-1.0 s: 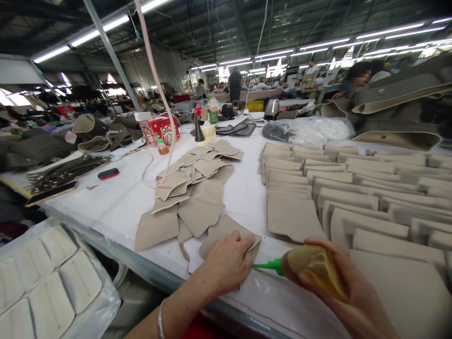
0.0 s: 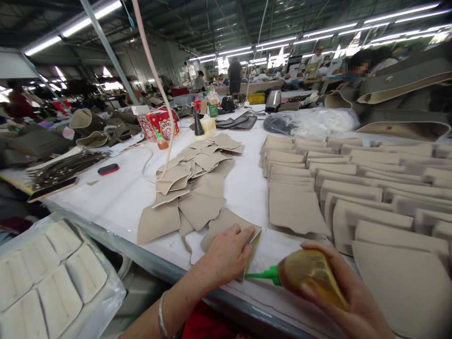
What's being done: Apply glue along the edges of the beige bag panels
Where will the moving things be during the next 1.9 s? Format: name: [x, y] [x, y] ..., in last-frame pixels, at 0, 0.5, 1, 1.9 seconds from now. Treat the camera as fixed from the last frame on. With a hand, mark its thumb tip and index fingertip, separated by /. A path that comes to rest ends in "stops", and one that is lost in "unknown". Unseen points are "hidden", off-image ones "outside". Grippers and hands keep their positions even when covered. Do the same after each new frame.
glue squeeze bottle with green nozzle: [307, 275] [314, 269] [312, 267] [319, 242]
right hand: [302, 270]/[305, 247] [305, 268]/[310, 246] [308, 262]/[312, 239] [311, 245]/[320, 226]

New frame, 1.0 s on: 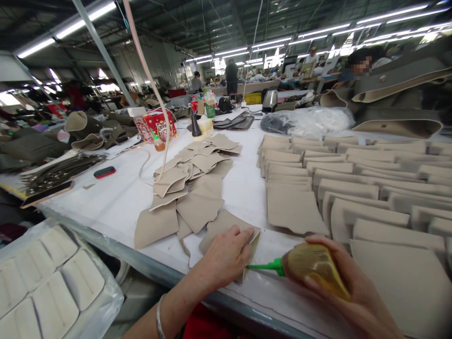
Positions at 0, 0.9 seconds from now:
glue squeeze bottle with green nozzle: [311, 267] [317, 242]
right hand: [307, 262]/[310, 239] [309, 245]/[318, 226]

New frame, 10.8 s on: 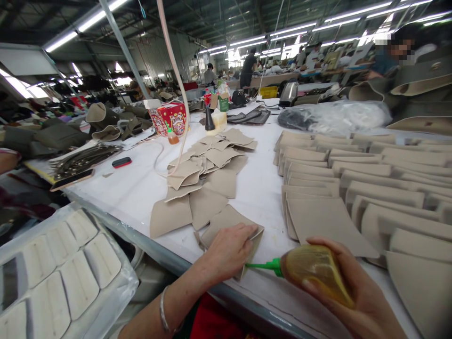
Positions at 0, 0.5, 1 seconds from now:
glue squeeze bottle with green nozzle: [312, 269] [316, 260] [321, 251]
right hand: [302, 273]/[307, 245] [307, 254]/[314, 231] [313, 250]/[321, 229]

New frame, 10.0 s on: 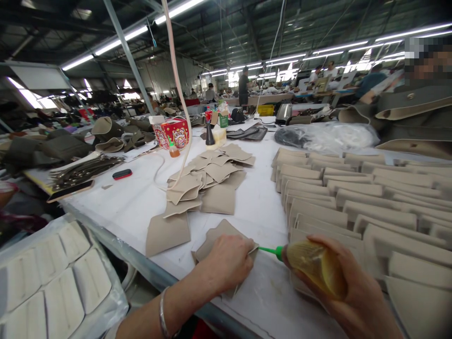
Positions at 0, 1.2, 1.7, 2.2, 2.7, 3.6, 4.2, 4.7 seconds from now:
glue squeeze bottle with green nozzle: [312, 264] [305, 286] [303, 297] [307, 294] [312, 277] [313, 270] [314, 280] [342, 289]
left hand: [245, 256]/[249, 257] [246, 253]/[256, 249] [246, 253]/[255, 243] [246, 254]/[254, 242] [247, 254]/[256, 244] [246, 253]/[257, 243] [247, 254]/[257, 244] [245, 251]/[251, 241]
right hand: [303, 268]/[308, 244] [296, 281]/[299, 256] [293, 295]/[297, 268] [296, 295]/[300, 268] [298, 279]/[307, 254] [301, 276]/[309, 251] [304, 274]/[310, 251] [341, 283]/[330, 259]

